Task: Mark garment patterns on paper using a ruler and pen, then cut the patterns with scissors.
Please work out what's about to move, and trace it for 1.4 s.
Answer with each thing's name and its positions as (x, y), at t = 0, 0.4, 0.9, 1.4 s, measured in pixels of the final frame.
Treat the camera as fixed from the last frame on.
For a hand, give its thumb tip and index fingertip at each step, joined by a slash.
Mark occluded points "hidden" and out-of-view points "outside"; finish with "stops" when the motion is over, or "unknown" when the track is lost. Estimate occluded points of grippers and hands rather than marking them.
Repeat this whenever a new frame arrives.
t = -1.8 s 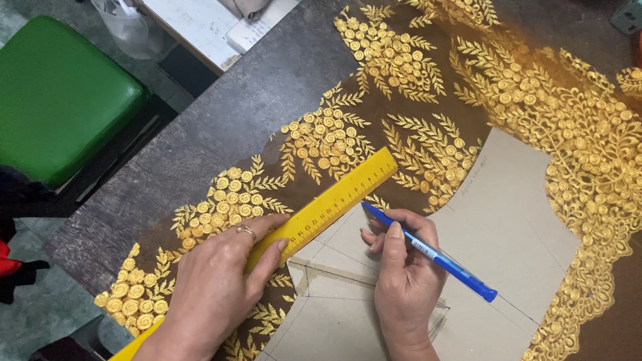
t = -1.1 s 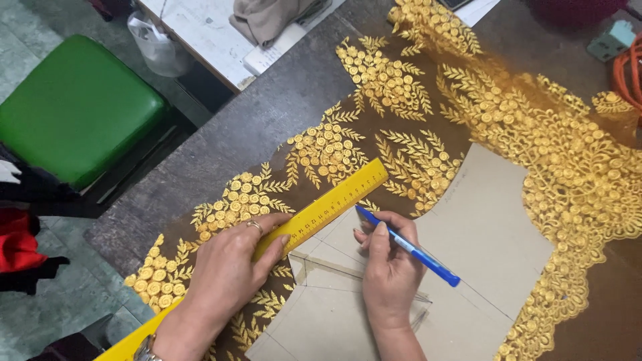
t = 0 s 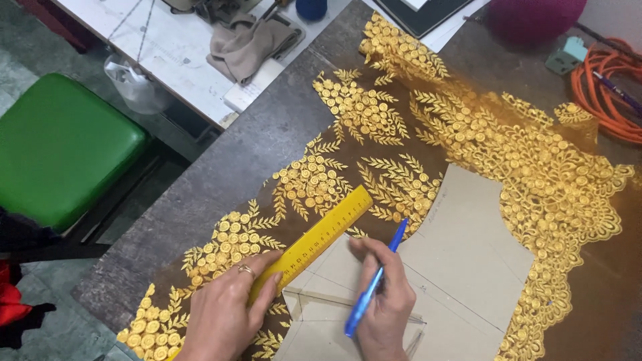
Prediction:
blue pen: (376, 278) (361, 270) stops
right hand: (370, 259)/(364, 243) (327, 262)/(345, 246) (329, 259)/(348, 261) (332, 258)/(350, 258)

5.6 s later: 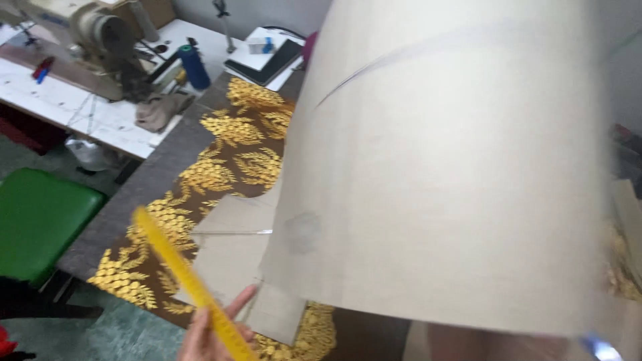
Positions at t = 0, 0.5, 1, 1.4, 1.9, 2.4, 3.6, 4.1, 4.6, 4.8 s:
yellow ruler: (193, 286) outside (77, 342) (263, 256) (337, 245) (346, 262) (317, 272) (273, 236) (314, 272) (313, 271)
blue pen: hidden (388, 313) (387, 326) (325, 302) (372, 263) (379, 275) (426, 290) (426, 291) stops
paper bodice pattern with handwritten notes: hidden (222, 276) (247, 282) (247, 282) (265, 297) (204, 305) (154, 280) (150, 262) stops
left hand: (204, 309)/(220, 307) (23, 286)/(53, 278) (33, 309)/(35, 311) (229, 272)/(230, 265) (141, 317)/(140, 318) (41, 324)/(27, 305) (216, 242)/(220, 224) stops

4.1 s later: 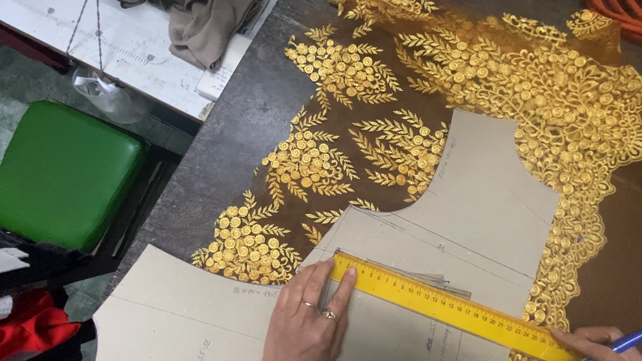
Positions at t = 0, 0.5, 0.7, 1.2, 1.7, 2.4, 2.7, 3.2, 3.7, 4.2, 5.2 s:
yellow ruler: (461, 315) (463, 315) (463, 314) (463, 312) (465, 313) (531, 324) (529, 323) (527, 325) (527, 323) (526, 323) (464, 310)
blue pen: (619, 344) (618, 346) (615, 347) (611, 348) (608, 349) (590, 346) (591, 347) (591, 350) (591, 348) (592, 350) outside
left hand: (343, 298)/(352, 270) (344, 296)/(354, 268) (344, 296)/(355, 267) (348, 296)/(356, 267) (350, 295)/(357, 266) (351, 290)/(361, 263) (348, 286)/(359, 263) (347, 286)/(358, 263) (347, 285)/(358, 263) (351, 289)/(360, 263) (347, 291)/(359, 263)

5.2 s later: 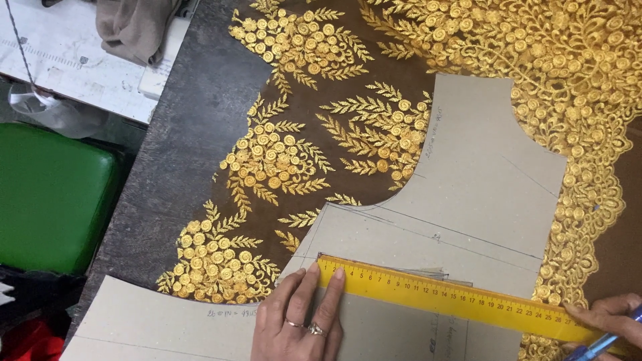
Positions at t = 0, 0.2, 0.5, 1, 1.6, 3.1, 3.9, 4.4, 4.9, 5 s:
yellow ruler: (466, 303) (468, 302) (466, 301) (473, 303) (531, 314) (534, 315) (535, 318) (597, 287) outside outside
blue pen: (608, 339) (608, 338) (608, 337) (612, 332) (611, 333) (613, 333) (614, 334) outside outside outside
left hand: (331, 305)/(339, 274) (331, 304)/(339, 274) (332, 304)/(338, 274) (331, 306)/(341, 274) (326, 292)/(338, 271) (327, 291)/(338, 272) (332, 296)/(335, 273) (334, 306)/(331, 278) (334, 312)/(332, 282) (334, 313)/(332, 283)
right hand: (564, 302)/(597, 332) (573, 325)/(572, 322) (569, 306)/(584, 322) (575, 350)/(568, 306) (576, 352)/(564, 307) (578, 350)/(564, 307) (581, 349)/(570, 309) outside outside outside

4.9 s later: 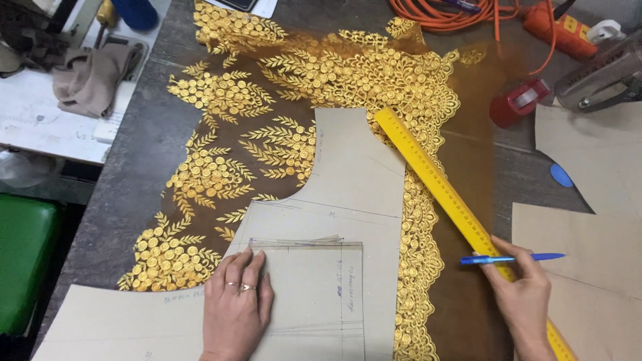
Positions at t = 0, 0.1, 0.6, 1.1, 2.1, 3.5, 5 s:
yellow ruler: (471, 231) (473, 234) (458, 229) (458, 229) (458, 229) (459, 224) (610, 139)
blue pen: (512, 259) (509, 260) (405, 258) (371, 262) (624, 277) (529, 275) (625, 277)
paper bodice pattern with taped darts: (336, 219) (336, 219) (336, 219) (336, 219) (336, 219) (321, 250) (343, 258)
paper bodice pattern with handwritten notes: (216, 321) (216, 321) (216, 321) (213, 322) (519, 149) stops
left hand: (266, 277)/(261, 253) (265, 277)/(260, 254) (263, 279)/(257, 257) (254, 286)/(252, 261) (222, 269)/(207, 244) (218, 276)/(217, 262) (220, 227)/(224, 200)
right hand: (480, 260)/(493, 239) (479, 260)/(490, 241) (380, 259)/(391, 262) (351, 262)/(363, 265) (593, 256)/(605, 268) (498, 287)/(520, 284) (593, 242)/(596, 264)

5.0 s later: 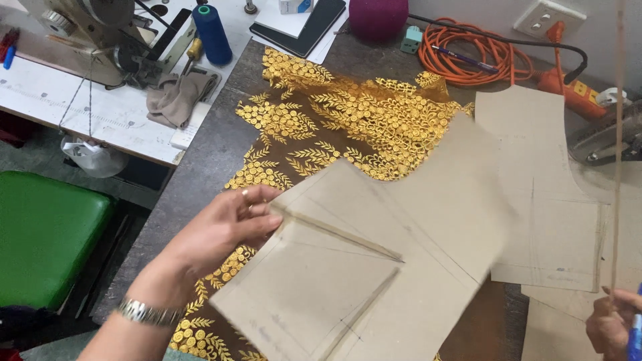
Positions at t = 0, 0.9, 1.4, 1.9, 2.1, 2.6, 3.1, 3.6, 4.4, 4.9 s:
yellow ruler: (617, 191) (421, 155) (326, 196) (143, 162) (207, 179) (240, 240) (251, 276) (250, 278) (257, 275) (262, 274)
blue pen: (637, 326) (509, 282) (417, 278) (442, 236) (423, 215) (385, 217) (372, 231) stops
paper bodice pattern with taped darts: (376, 251) (386, 264) (391, 242) stops
left hand: (282, 217)/(284, 198) (342, 201)/(353, 192) (310, 202)/(310, 185) (154, 153)/(169, 156) (198, 222)/(211, 217) (223, 274)/(217, 257) (227, 301)/(230, 269) (228, 293)/(236, 265) (239, 288)/(240, 266) (243, 286)/(245, 266)
right hand: (605, 289)/(607, 311) (463, 282)/(480, 259) (374, 287)/(390, 261) (440, 225)/(406, 216) (428, 201)/(397, 199) (363, 210)/(366, 206) (351, 224)/(345, 218) (343, 227)/(339, 223) stops

